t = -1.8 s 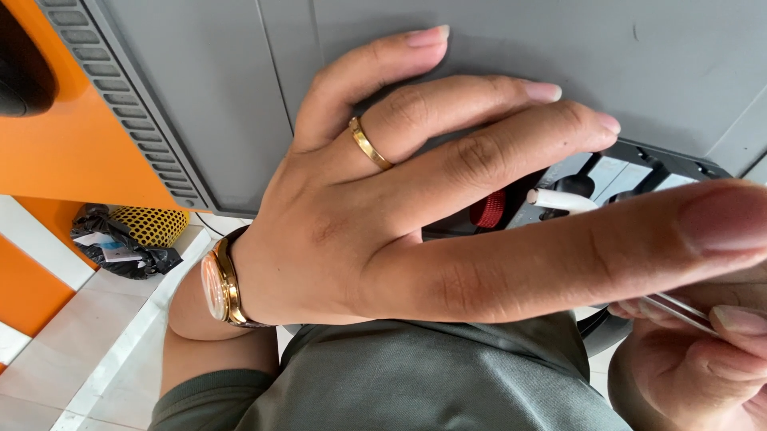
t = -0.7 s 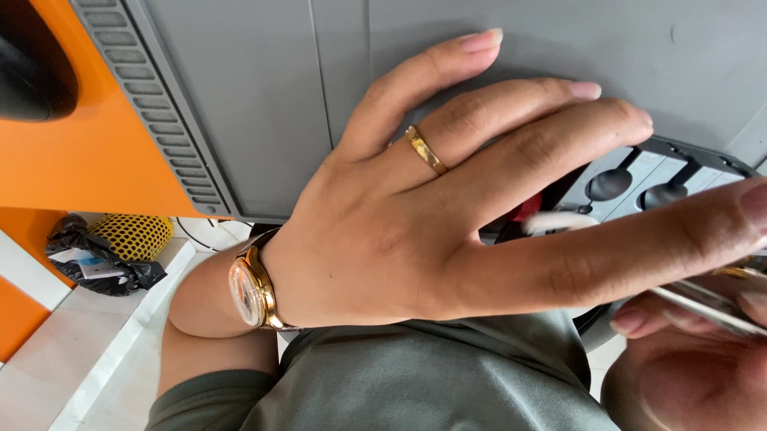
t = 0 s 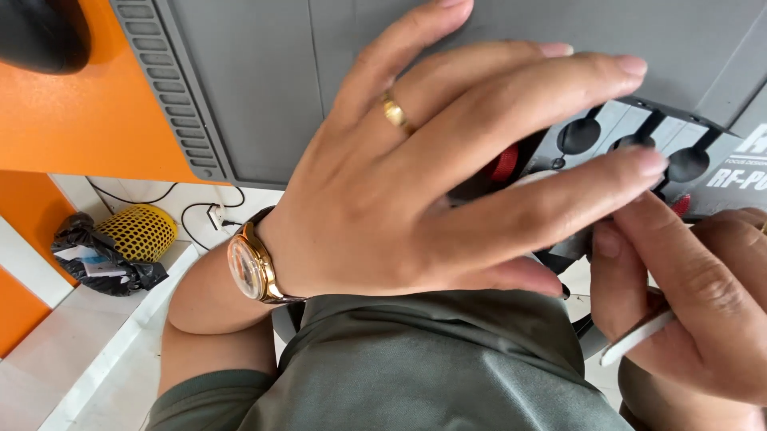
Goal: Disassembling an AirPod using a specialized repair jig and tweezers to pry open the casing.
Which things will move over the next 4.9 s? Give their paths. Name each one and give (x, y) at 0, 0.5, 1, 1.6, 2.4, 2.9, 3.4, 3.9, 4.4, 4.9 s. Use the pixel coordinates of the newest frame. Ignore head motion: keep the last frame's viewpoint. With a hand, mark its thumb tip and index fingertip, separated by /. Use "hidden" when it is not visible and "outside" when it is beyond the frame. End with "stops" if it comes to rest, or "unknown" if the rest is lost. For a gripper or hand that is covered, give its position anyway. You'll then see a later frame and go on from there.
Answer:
metal tweezers: (638, 336) (689, 275) (745, 208) (746, 315) (677, 312) (692, 307) (707, 303) (637, 328) (607, 317) (622, 310)
opened white AirPod: (535, 177) (534, 185) (553, 187) (527, 187) (527, 187) (527, 187) (527, 187) (590, 186) (576, 188) (577, 173)
left hand: (563, 267)/(568, 233) (567, 234)/(576, 207) (592, 243)/(613, 194) (620, 202)/(646, 195) (625, 235)/(642, 124) (679, 168)/(635, 97) (585, 220)/(593, 103) (568, 188)/(569, 163) (553, 175)/(548, 167) (544, 157)/(542, 162)
right hand: (627, 221)/(629, 187) (618, 192)/(642, 180) (681, 193)/(695, 162) (685, 217)/(703, 172) (627, 256)/(660, 200) unknown

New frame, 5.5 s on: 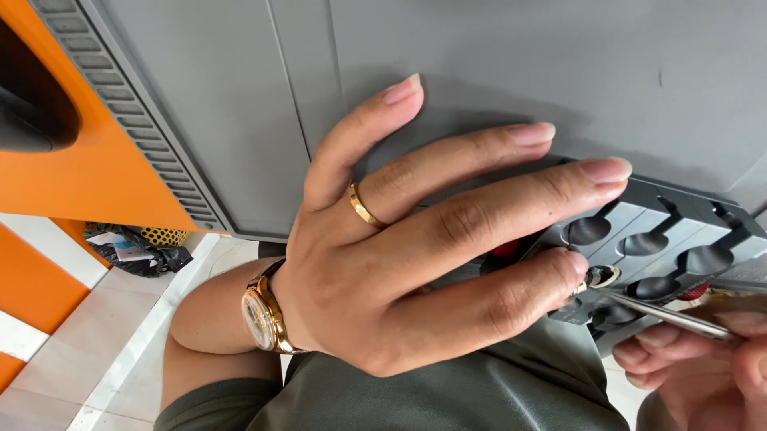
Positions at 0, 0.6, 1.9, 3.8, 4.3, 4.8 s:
metal tweezers: (677, 318) (671, 307) (675, 320) hidden hidden (655, 285)
opened white AirPod: (594, 278) (598, 280) (600, 284) (535, 302) (528, 301) (536, 302)
left hand: (537, 245)/(546, 269) (539, 247)/(556, 268) (545, 253)/(553, 268) (499, 273)/(505, 272) (502, 261)/(490, 276) (516, 262)/(500, 273)
right hand: (758, 350)/(652, 346) (766, 335)/(717, 300) outside/(711, 329) unknown

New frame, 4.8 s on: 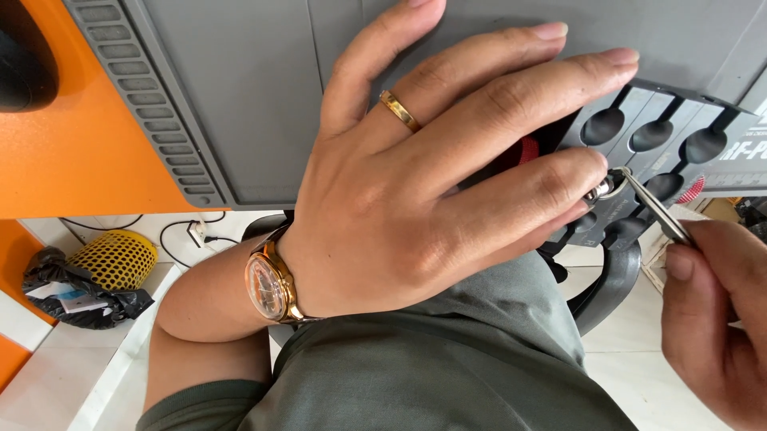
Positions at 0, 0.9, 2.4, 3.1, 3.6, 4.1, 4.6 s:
metal tweezers: (662, 212) (654, 207) (649, 210) (601, 206) (625, 221) (664, 245) (629, 244)
opened white AirPod: (606, 187) (614, 182) (622, 183) (622, 186) (640, 180) (565, 194) (555, 204)
left hand: (590, 143)/(561, 174) (606, 144)/(580, 169) (602, 157)/(593, 168) (606, 173)/(596, 166) (624, 172)/(603, 161) (595, 228)/(495, 272) (591, 215)/(514, 242)
right hand: (681, 257)/(673, 230) (689, 228)/(656, 229) (680, 225)/(700, 257) (642, 220)/(663, 236) unknown

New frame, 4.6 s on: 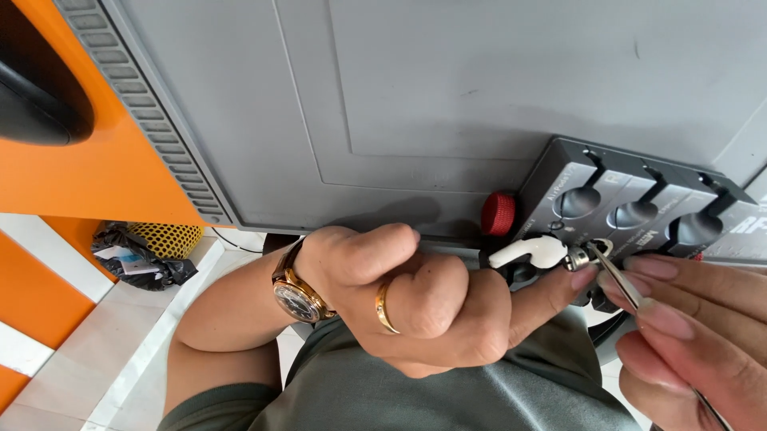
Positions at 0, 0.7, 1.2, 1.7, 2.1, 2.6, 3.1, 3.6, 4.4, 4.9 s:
metal tweezers: (632, 295) (635, 304) (653, 305) (644, 304) (634, 303) (648, 304) (637, 301) (635, 300) (648, 301) (653, 304)
left hand: (585, 263)/(489, 289) (558, 271)/(556, 264) (565, 269)/(545, 264) (544, 283)/(575, 265) (532, 295)/(578, 264) (529, 301)/(571, 264) (537, 297)/(562, 265) (534, 295)/(567, 269) (536, 291)/(562, 270) (516, 304)/(569, 270)
right hand: (618, 338)/(644, 307) (629, 337)/(653, 317) (667, 324)/(677, 317) (647, 327)/(662, 319) (625, 334)/(656, 315) (655, 325)/(673, 317) (650, 314)/(656, 308) (655, 322)/(651, 313) (679, 346)/(683, 324) (685, 336)/(690, 320)

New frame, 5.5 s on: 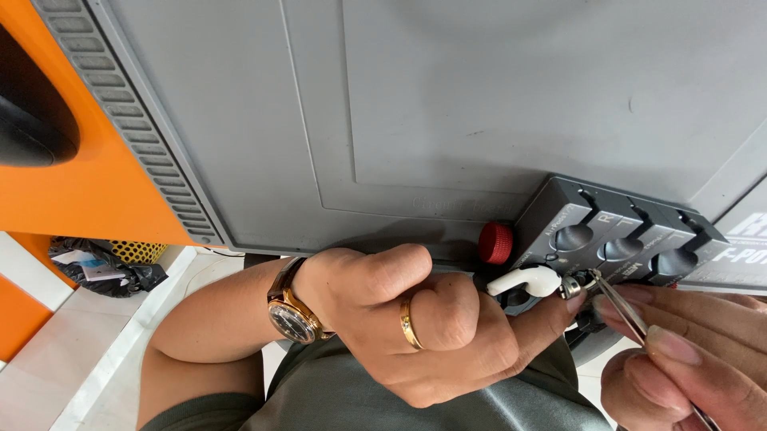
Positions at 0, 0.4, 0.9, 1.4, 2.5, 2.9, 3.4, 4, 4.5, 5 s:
metal tweezers: (632, 318) (652, 315) (654, 291) (647, 302) (648, 308) (641, 307) (623, 315) (617, 323) (607, 325) (613, 323)
left hand: (533, 324)/(572, 295) (549, 307)/(567, 296) (568, 294)/(510, 304) (569, 295)/(516, 303) (561, 298)/(529, 298) (556, 299)/(535, 297) (545, 321)/(564, 294) (537, 316)/(563, 291) (534, 322)/(561, 289) (527, 326)/(565, 289)
right hand: (645, 367)/(665, 337) (695, 324)/(649, 323) (740, 307)/(687, 296) (750, 318)/(684, 302) (695, 326)/(678, 314) (699, 323)/(686, 317) (650, 326)/(648, 311) (669, 360)/(653, 338) (623, 345)/(644, 336) (633, 347)/(647, 337)

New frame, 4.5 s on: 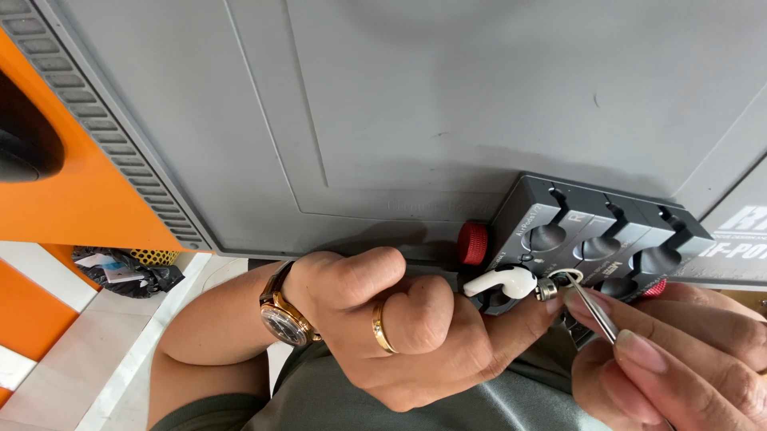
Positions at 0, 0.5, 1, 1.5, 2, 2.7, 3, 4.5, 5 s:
left hand: (519, 325)/(549, 290) (510, 329)/(552, 290) (508, 331)/(550, 293) (505, 332)/(551, 289) (514, 327)/(546, 290) (521, 314)/(535, 291) (516, 330)/(550, 294) (453, 377)/(386, 398) (527, 327)/(550, 309)
right hand: (622, 345)/(641, 336) (632, 347)/(644, 337) (615, 336)/(638, 334) (642, 356)/(643, 339) (600, 341)/(632, 349) (615, 353)/(630, 350) (612, 336)/(632, 344) (644, 365)/(645, 339) (610, 339)/(634, 327)

